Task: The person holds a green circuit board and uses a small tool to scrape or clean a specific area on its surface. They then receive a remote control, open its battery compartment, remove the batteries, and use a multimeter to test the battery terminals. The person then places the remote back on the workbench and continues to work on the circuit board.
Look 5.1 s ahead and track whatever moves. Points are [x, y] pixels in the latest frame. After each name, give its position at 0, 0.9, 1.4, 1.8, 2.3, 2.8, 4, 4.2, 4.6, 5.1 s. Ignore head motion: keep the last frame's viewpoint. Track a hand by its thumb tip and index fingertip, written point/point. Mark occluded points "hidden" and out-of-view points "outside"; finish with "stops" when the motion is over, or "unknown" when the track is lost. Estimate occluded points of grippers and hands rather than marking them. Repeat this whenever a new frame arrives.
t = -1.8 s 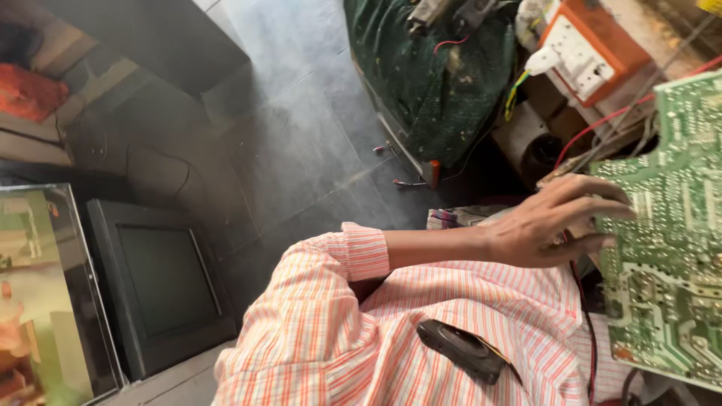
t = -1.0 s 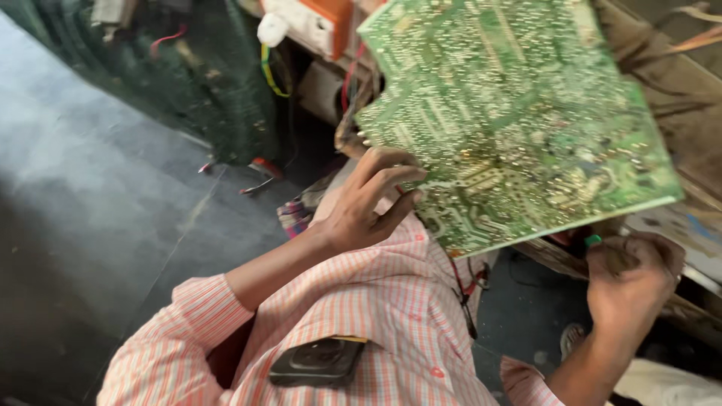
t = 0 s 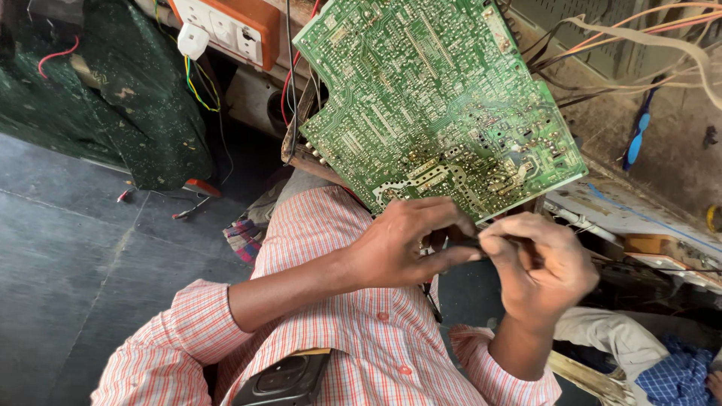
green circuit board: [434, 107] [417, 105] [416, 104] [419, 104] [422, 101] stops
left hand: [469, 262]/[463, 241] [271, 73]/[244, 42] [281, 54]/[251, 28] [284, 53]/[257, 29] [285, 55]/[255, 26] [281, 56]/[253, 28] [279, 57]/[244, 26] [284, 61]/[253, 31] [282, 59]/[247, 31] [280, 59]/[246, 30]
right hand: [493, 233]/[519, 223] [478, 144]/[483, 140] [462, 137]/[466, 132] [464, 139]/[468, 132] [462, 137]/[462, 133] [460, 139]/[458, 134] [460, 139]/[455, 136] [459, 135]/[454, 137] [459, 137]/[455, 135] [448, 133]/[446, 133]

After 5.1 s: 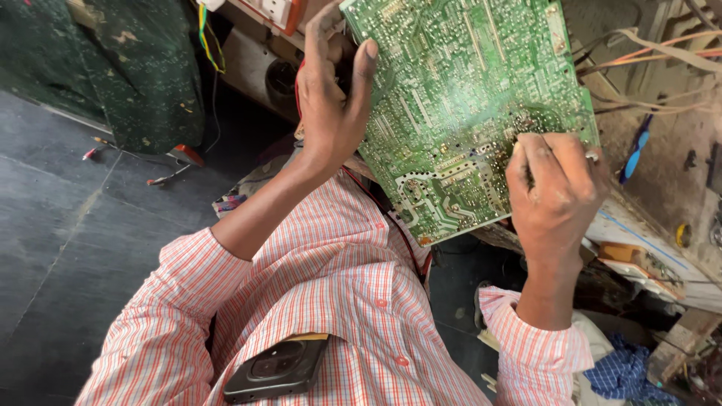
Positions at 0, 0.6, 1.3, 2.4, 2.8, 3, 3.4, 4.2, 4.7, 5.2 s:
small green scraping tool: hidden hidden hidden hidden hidden [533, 173] [529, 173] [543, 170] [558, 180] hidden
right hand: [522, 143]/[524, 144] [522, 144]/[523, 145] [524, 146]/[525, 144] [523, 147]/[524, 148] [522, 146]/[524, 146] [524, 147]/[525, 148] [523, 143]/[525, 149] [532, 144]/[537, 147] [541, 149]/[547, 146] [522, 150]/[530, 145]

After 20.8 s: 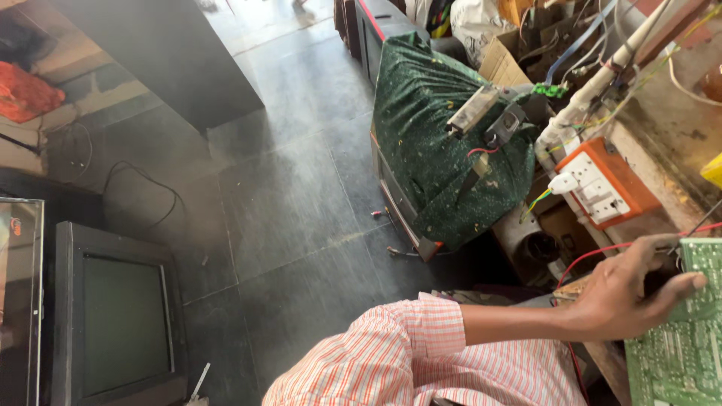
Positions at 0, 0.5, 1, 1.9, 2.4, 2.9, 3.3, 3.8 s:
green circuit board: [683, 333] [671, 367] outside outside outside outside [654, 366] [659, 365]
left hand: [695, 286]/[667, 255] [690, 288]/[666, 252] [696, 287]/[691, 255] [711, 298]/[704, 263] [715, 298]/[700, 260] [700, 297]/[687, 276] [676, 299]/[662, 268] [676, 295]/[659, 261]

